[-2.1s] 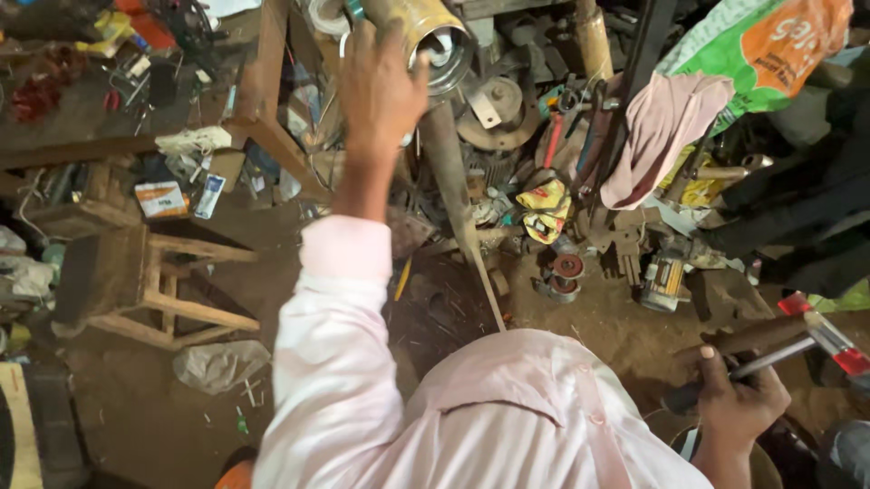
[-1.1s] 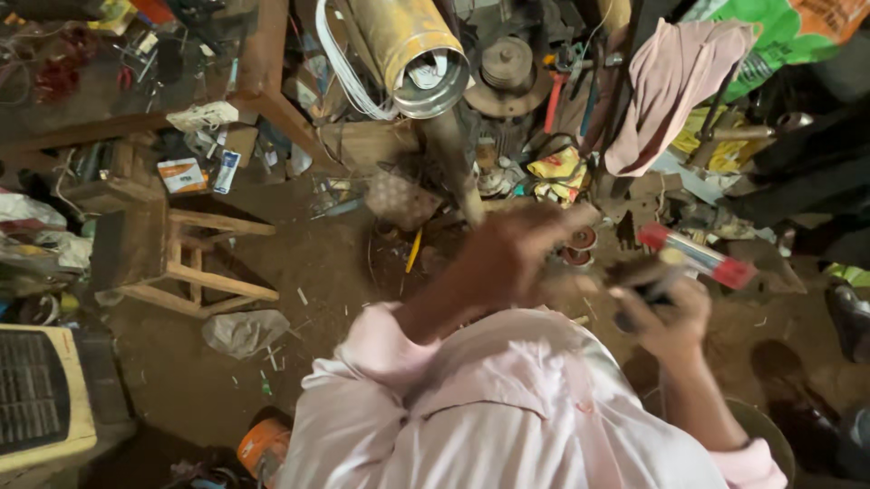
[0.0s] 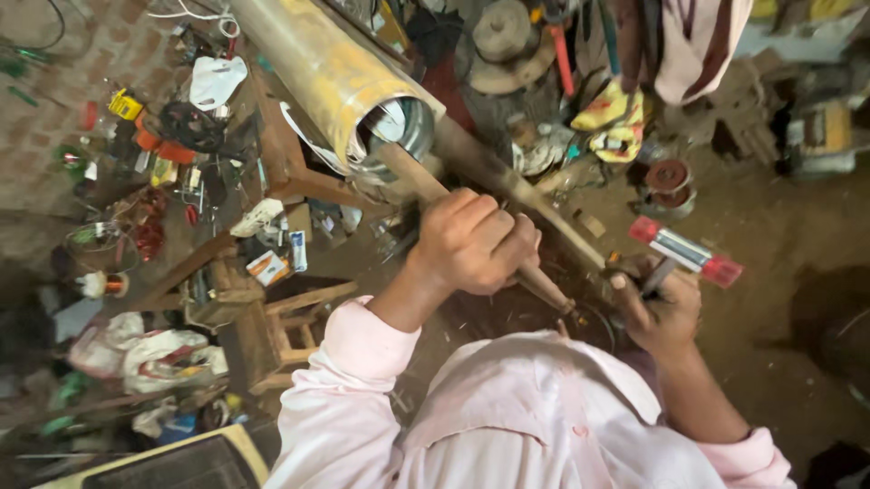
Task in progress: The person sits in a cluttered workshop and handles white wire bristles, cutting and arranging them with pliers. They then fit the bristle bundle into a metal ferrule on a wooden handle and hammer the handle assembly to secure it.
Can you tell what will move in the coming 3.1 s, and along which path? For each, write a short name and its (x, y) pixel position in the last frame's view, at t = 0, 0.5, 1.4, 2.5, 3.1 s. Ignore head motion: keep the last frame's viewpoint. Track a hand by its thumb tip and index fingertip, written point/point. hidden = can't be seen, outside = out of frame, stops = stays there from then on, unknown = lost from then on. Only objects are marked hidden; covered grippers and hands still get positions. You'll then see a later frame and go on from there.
red-tipped metal mallet: (677, 259) (609, 308) (594, 420) (597, 431) (602, 346)
thick tapered wooden punch: (473, 225) (459, 229) (454, 229) (444, 217) (481, 306)
left hand: (535, 235)/(520, 229) (524, 232)/(500, 216) (524, 230)/(493, 208) (503, 209)/(482, 192) (539, 307)/(521, 299)
right hand: (617, 275)/(614, 267) (585, 318)/(578, 304) (577, 337)/(587, 305) (574, 344)/(582, 311) (574, 312)/(579, 304)

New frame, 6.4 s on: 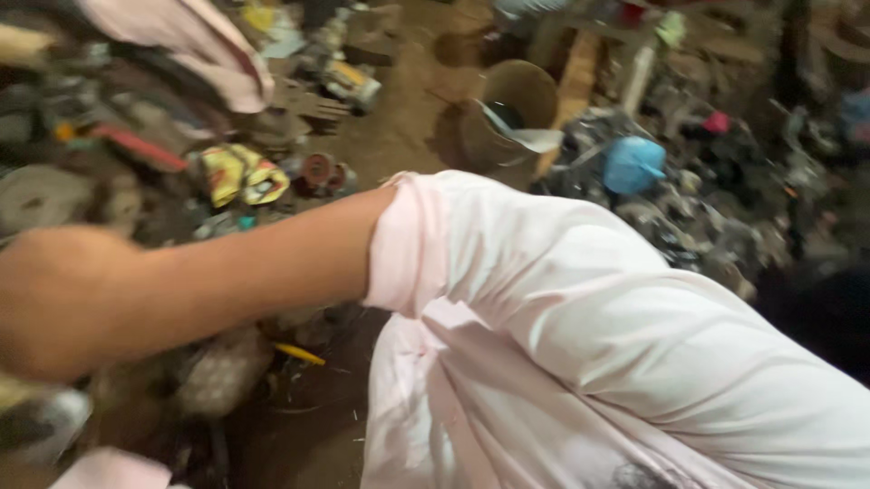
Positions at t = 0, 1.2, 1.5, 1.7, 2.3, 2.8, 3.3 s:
right hand: (29, 355)/(48, 341) (154, 287)/(144, 273) (185, 199)/(189, 191) (183, 235)/(168, 224) (284, 214)/(276, 208) (308, 252)/(297, 246) (191, 171)/(186, 167)

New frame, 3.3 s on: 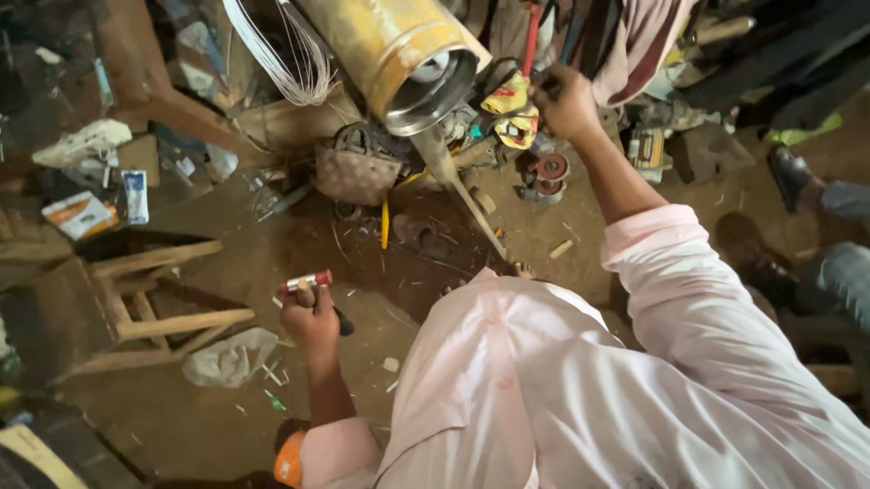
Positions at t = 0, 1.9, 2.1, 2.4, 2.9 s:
right hand: (529, 92)/(530, 86) (358, 414)/(352, 396) (361, 398)/(350, 381) (359, 387)/(350, 372) (380, 361)/(364, 343)

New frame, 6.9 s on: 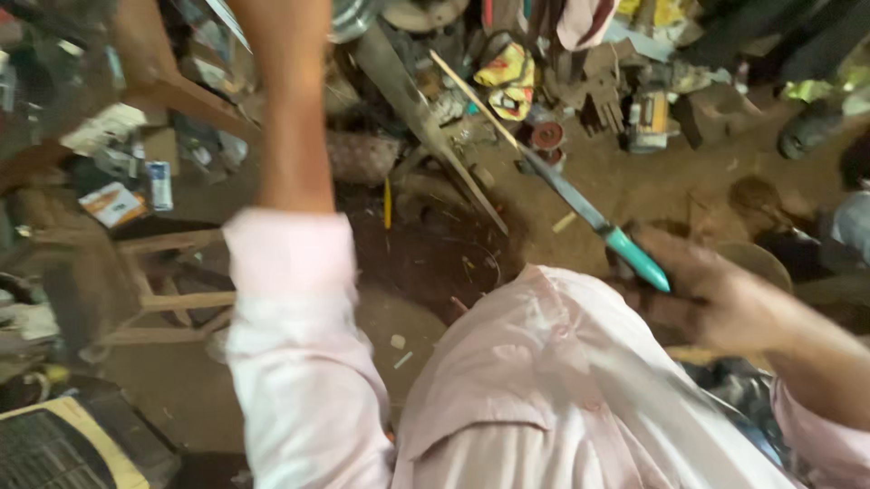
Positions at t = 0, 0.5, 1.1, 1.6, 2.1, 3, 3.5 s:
teal-handled scissors: (605, 231) (591, 227) (407, 329) outside outside outside hidden
thin wooden strip: (476, 102) (449, 174) (410, 190) (301, 411) (299, 413) (289, 383) (367, 304)
left hand: outside (422, 170)/(434, 157) (419, 206)/(416, 188) (330, 384)/(328, 368) outside outside (327, 335)/(324, 320)
right hand: (633, 299)/(620, 274) (642, 266)/(611, 233) (442, 246)/(421, 232) (307, 407)/(289, 412) (281, 386)/(281, 382) (297, 358)/(298, 352) (392, 306)/(382, 284)

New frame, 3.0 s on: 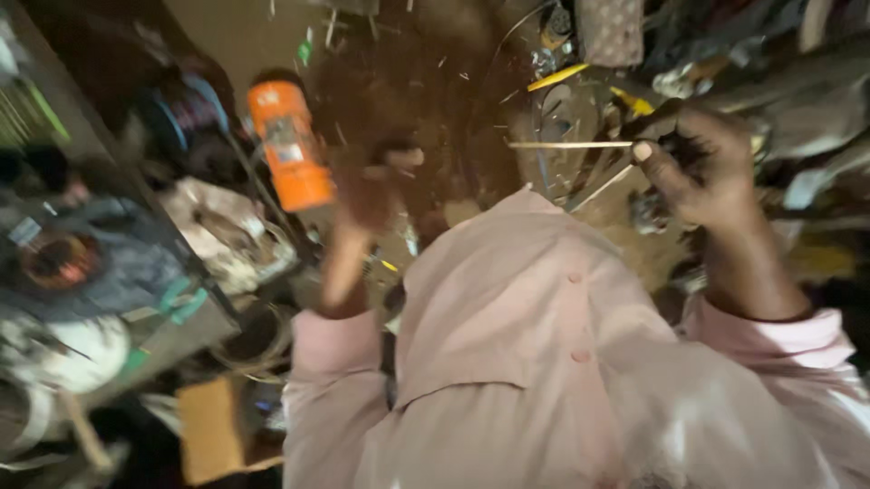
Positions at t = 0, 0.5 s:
thin wooden strip: (578, 144) (774, 215)
left hand: (400, 174)/(392, 142) (700, 179)/(729, 172)
right hand: (645, 150)/(647, 147) (804, 251)/(821, 229)

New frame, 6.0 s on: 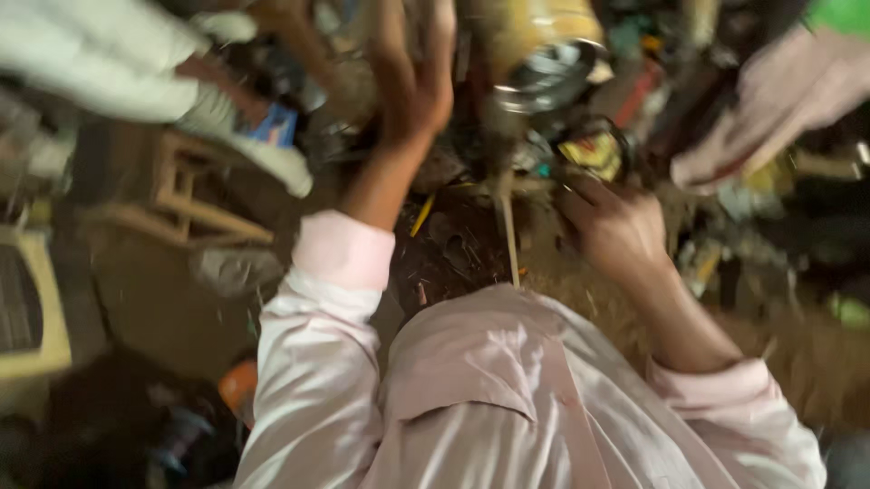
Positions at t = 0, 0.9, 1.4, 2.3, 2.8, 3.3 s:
red-tipped metal mallet: hidden hidden outside outside outside (402, 298)
left hand: (428, 63)/(406, 43) outside outside outside outside (399, 334)/(401, 307)
right hand: (560, 213)/(562, 203) (333, 317)/(322, 306) (335, 351)/(323, 339) (317, 379)/(302, 367) (269, 422)/(253, 398) (449, 338)/(445, 300)

